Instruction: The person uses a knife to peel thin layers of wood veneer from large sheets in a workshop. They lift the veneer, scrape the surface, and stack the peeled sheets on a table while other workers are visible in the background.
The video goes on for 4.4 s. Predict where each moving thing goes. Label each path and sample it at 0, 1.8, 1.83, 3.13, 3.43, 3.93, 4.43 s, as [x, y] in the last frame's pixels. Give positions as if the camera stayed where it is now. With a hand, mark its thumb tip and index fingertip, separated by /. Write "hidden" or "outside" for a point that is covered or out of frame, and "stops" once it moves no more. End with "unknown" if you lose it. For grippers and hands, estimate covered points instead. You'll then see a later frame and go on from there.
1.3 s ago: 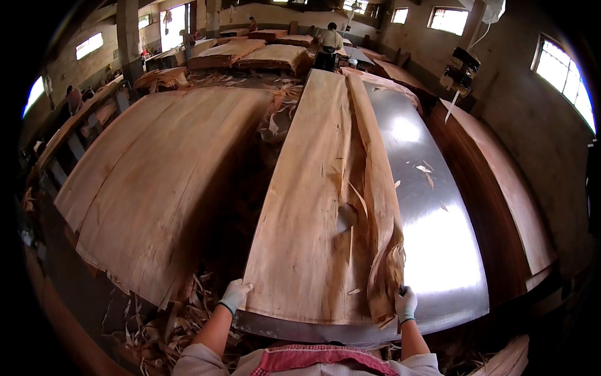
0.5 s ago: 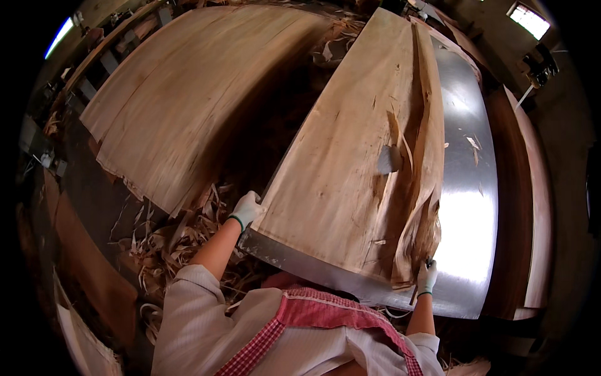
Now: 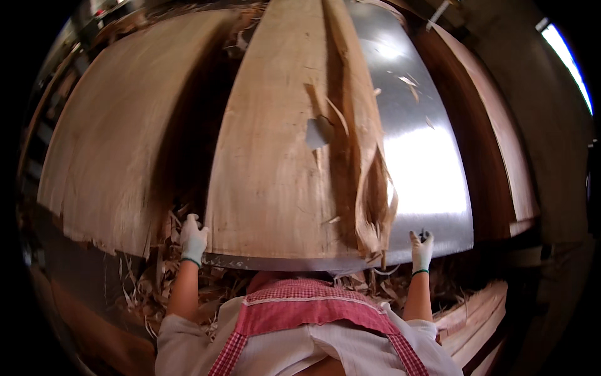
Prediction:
large pale torn veneer sheet with a hole: [305, 113] [349, 109] [349, 108] [353, 117] [360, 128] [373, 121] [393, 123]
long thin bamboo stick: hidden hidden hidden [415, 159] [421, 154] [430, 145] [439, 138]
small dark knife: [424, 236] [413, 231] [413, 231] [440, 237] [417, 229] [422, 219] [461, 213]
left hand: [207, 227]/[199, 217] [405, 246]/[403, 252] [407, 245]/[405, 252] [421, 242]/[415, 248] [421, 260]/[416, 259] [425, 260]/[425, 264] [435, 231]/[432, 233]
right hand: [410, 232]/[422, 230] [409, 233]/[407, 232] [408, 233]/[407, 232] [435, 237]/[435, 233] [416, 239]/[423, 221] [421, 221]/[425, 220] [453, 213]/[453, 214]

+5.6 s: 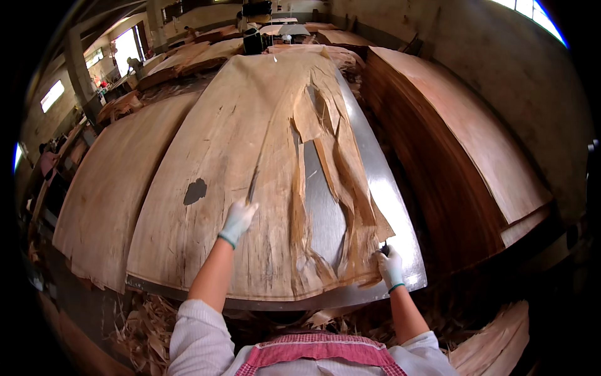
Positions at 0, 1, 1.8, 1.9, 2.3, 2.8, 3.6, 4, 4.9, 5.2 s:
large pale torn veneer sheet with a hole: [268, 160] [243, 178] [233, 175] [231, 172] [230, 172] [227, 172] [225, 171] [231, 168] [232, 182] [234, 176]
long thin bamboo stick: [265, 146] [199, 178] [198, 172] [195, 171] [197, 170] [191, 172] [181, 171] [182, 173] [181, 192] [181, 178]
small dark knife: [385, 248] [301, 301] [298, 296] [298, 295] [314, 299] [301, 286] [309, 295] [305, 285] [311, 291] [305, 296]
left hand: [256, 205]/[254, 209] [183, 293]/[194, 303] [170, 280]/[175, 284] [168, 280]/[172, 283] [177, 291]/[179, 291] [173, 277]/[175, 278] [159, 286]/[161, 287] [158, 278]/[160, 280] [157, 278]/[160, 280] [156, 281]/[164, 291]
right hand: [378, 254]/[380, 254] [295, 299]/[289, 298] [292, 295]/[286, 293] [290, 295]/[286, 293] [304, 298]/[300, 297] [297, 288]/[293, 287] [302, 295]/[298, 295] [299, 286]/[297, 289] [303, 293]/[300, 292] [299, 299]/[296, 298]

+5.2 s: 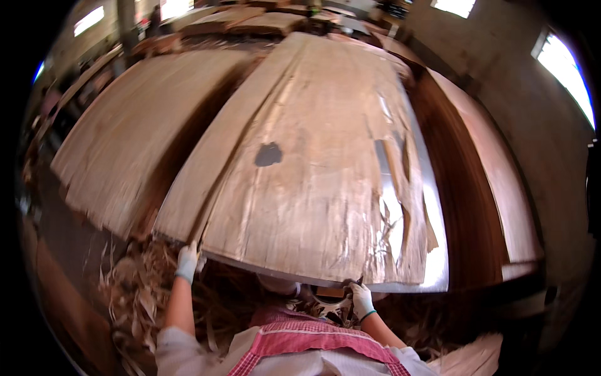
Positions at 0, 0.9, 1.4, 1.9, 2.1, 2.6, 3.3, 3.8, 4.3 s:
long thin bamboo stick: [252, 132] [319, 183] [278, 243] [126, 296] [115, 299] [56, 300] hidden [84, 344] [97, 345]
long orange veneer strip: hidden hidden [72, 302] [72, 302] [72, 302] [72, 302] [72, 302] [72, 302] [101, 323]
small dark knife: [360, 281] [423, 281] [322, 269] [146, 299] [106, 312] hidden [82, 334] [96, 328] [111, 325]
left hand: [194, 238]/[200, 252] [288, 286]/[289, 298] [263, 353]/[258, 355] outside outside outside unknown
right hand: [353, 283]/[349, 282] [418, 282]/[421, 275] [325, 263]/[318, 261] [138, 294]/[143, 292] [115, 309]/[119, 308] unknown

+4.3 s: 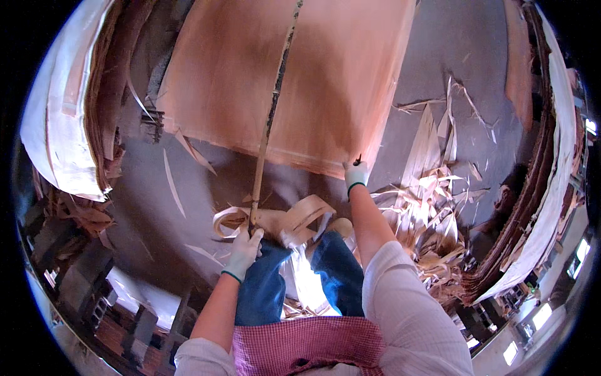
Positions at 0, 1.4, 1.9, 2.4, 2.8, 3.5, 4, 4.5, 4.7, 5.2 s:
long thin bamboo stick: [279, 85] [306, 64] [301, 69] [327, 23] hidden hidden hidden outside outside hidden
long orange veneer strip: [333, 66] [345, 55] [342, 54] outside outside hidden [569, 150] [520, 361] outside outside
small dark knife: [358, 161] [362, 160] [354, 157] [388, 200] [399, 271] outside outside outside outside outside
left hand: [263, 230]/[261, 233] [284, 227]/[277, 233] [278, 223]/[272, 230] [278, 245]/[268, 240] [277, 252]/[273, 246] outside outside outside outside outside
right hand: [346, 163]/[354, 164] [352, 163]/[361, 161] [349, 162]/[352, 159] [380, 206]/[383, 189] [154, 225]/[163, 205] outside outside outside outside outside

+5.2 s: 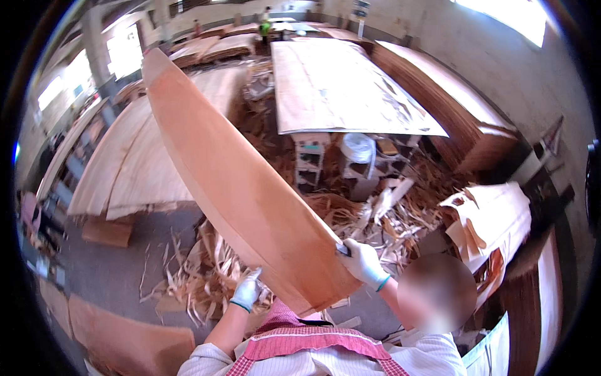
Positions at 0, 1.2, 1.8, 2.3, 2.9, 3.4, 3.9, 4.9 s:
long thin bamboo stick: hidden hidden [395, 93] [399, 98] [406, 108] [407, 89] [393, 85] [359, 73]
long orange veneer strip: [235, 188] [365, 81] [382, 85] [386, 92] [393, 89] [399, 86] stops
small dark knife: [343, 249] [397, 122] [410, 119] [410, 123] [413, 118] [432, 110] [430, 114] [435, 107]
left hand: [257, 269]/[257, 265] [361, 126]/[357, 126] [389, 127]/[384, 125] [396, 130]/[390, 133] [402, 126]/[399, 127] [427, 135]/[424, 139] [408, 108]/[406, 110] [380, 133]/[373, 131]
right hand: [335, 254]/[343, 249] [398, 123]/[400, 126] [409, 119]/[410, 122] [410, 123]/[412, 126] [412, 118]/[412, 119] [429, 111]/[428, 111] [429, 116]/[428, 116] [433, 109]/[433, 110]

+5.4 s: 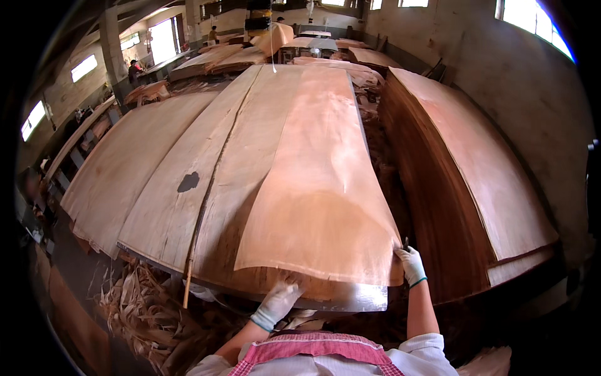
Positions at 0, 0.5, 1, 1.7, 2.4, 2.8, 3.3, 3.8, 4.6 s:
long orange veneer strip: [319, 164] [316, 171] [316, 168] [317, 179] [309, 201] [314, 208] [322, 183] stops
small dark knife: [406, 244] [383, 264] [377, 258] [386, 275] [391, 279] [389, 282] [388, 287] [423, 272] [368, 164]
left hand: [289, 283]/[290, 270] [278, 281]/[281, 285] [272, 273]/[272, 272] [272, 292]/[274, 292] [276, 293]/[277, 293] [274, 296]/[276, 296] [278, 296]/[282, 303] [332, 229]/[319, 220] [315, 217]/[303, 218]
right hand: [395, 248]/[395, 248] [374, 267]/[375, 266] [370, 263]/[370, 263] [376, 276]/[378, 279] [384, 284]/[384, 284] [383, 287]/[383, 287] [382, 287]/[385, 290] [419, 272]/[418, 279] [372, 168]/[374, 171]

